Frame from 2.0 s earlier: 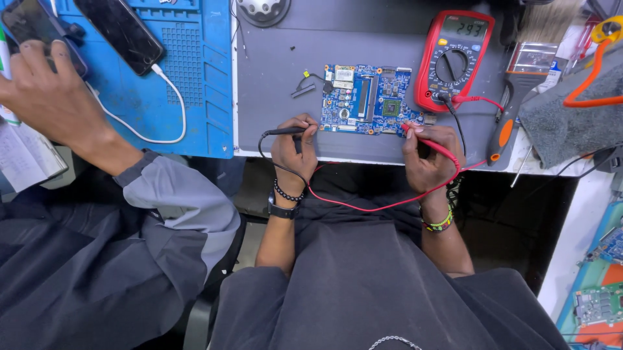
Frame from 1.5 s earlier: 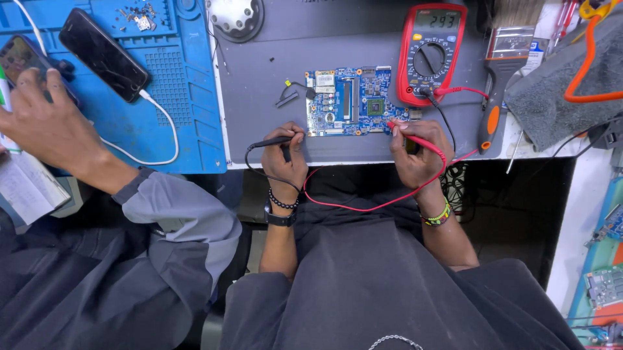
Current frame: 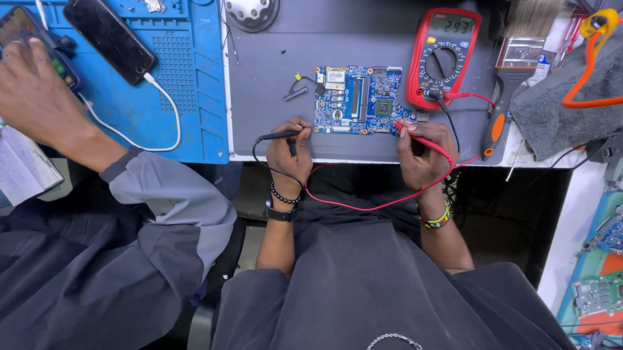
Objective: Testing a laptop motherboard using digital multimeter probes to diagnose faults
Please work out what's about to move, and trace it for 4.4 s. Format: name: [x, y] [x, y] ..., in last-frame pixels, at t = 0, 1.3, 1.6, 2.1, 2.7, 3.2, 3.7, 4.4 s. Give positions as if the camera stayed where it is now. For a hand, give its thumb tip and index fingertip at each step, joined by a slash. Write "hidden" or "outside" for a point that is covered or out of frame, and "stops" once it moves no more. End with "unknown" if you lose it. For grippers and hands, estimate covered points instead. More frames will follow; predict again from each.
red multimeter probe: [422, 140] [421, 138] [425, 134] [433, 131] [436, 129] [433, 139] [428, 141] [451, 162]
right hand: [403, 125]/[409, 133] [402, 124]/[410, 133] [409, 124]/[418, 128] [408, 123]/[429, 120] [420, 125]/[441, 113] [423, 132]/[440, 135] [419, 134]/[434, 138] [440, 154]/[452, 159]

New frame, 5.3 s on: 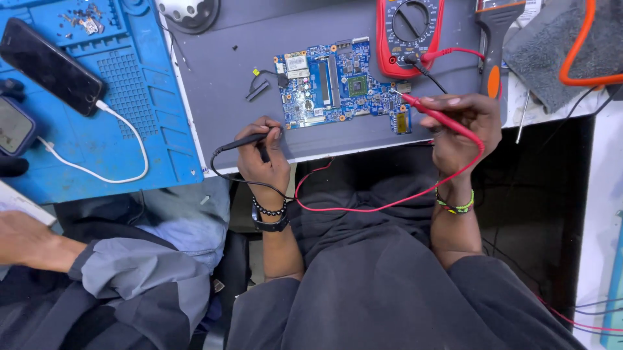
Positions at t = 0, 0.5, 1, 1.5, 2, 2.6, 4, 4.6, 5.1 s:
red multimeter probe: [436, 115] [460, 114] [454, 116] [452, 118] [451, 118] [424, 131] stops
right hand: [422, 112]/[448, 109] [458, 104]/[472, 109] [449, 98]/[459, 114] [445, 100]/[456, 117] [445, 105]/[461, 116] [406, 123]/[427, 127] [403, 121]/[423, 126] [411, 116]/[427, 122] [411, 118]/[428, 125]

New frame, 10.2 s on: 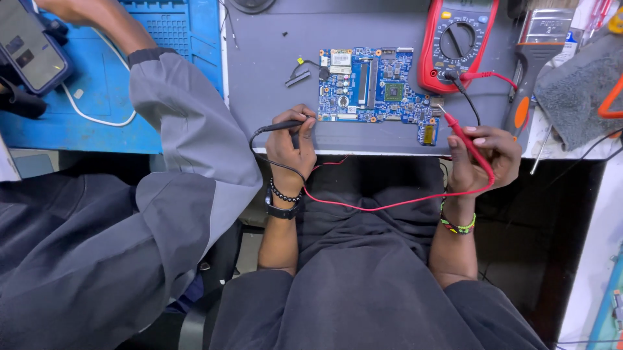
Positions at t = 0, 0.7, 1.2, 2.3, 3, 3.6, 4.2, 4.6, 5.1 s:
red multimeter probe: [462, 137] [476, 115] [455, 109] [449, 117] [451, 114] [443, 117] [446, 118] [452, 113] [429, 104]
black multimeter probe: [283, 125] [287, 126] [287, 126] [288, 126] [287, 127] [287, 126] [289, 125] [301, 115] [286, 111]
left hand: [308, 120]/[303, 120] [309, 122]/[306, 119] [315, 118]/[307, 120] [314, 119]/[307, 118] [315, 117]/[308, 119] [315, 118]/[307, 120] [315, 116]/[308, 119] [318, 117]/[319, 115] [298, 116]/[297, 114]
right hand: [454, 134]/[482, 144] [460, 107]/[483, 112] [432, 103]/[445, 104] [431, 109]/[440, 111] [427, 106]/[438, 110] [419, 109]/[433, 112] [417, 108]/[428, 113] [431, 106]/[441, 107] [418, 102]/[424, 100]

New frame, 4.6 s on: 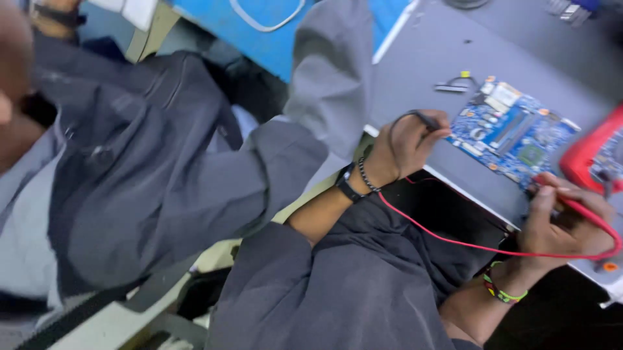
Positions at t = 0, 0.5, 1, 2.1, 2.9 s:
red multimeter probe: [572, 204] [553, 182] [564, 186] [565, 185] [582, 191]
black multimeter probe: [428, 121] [422, 110] [428, 107] [431, 111] [436, 115]
left hand: [447, 133]/[443, 130] [433, 121]/[429, 118] [441, 123]/[438, 118] [442, 123]/[438, 119] [448, 126]/[444, 116]
right hand: [554, 185]/[565, 192] [542, 175]/[549, 176] [546, 170]/[560, 175] [543, 164]/[565, 179] [555, 166]/[577, 181]

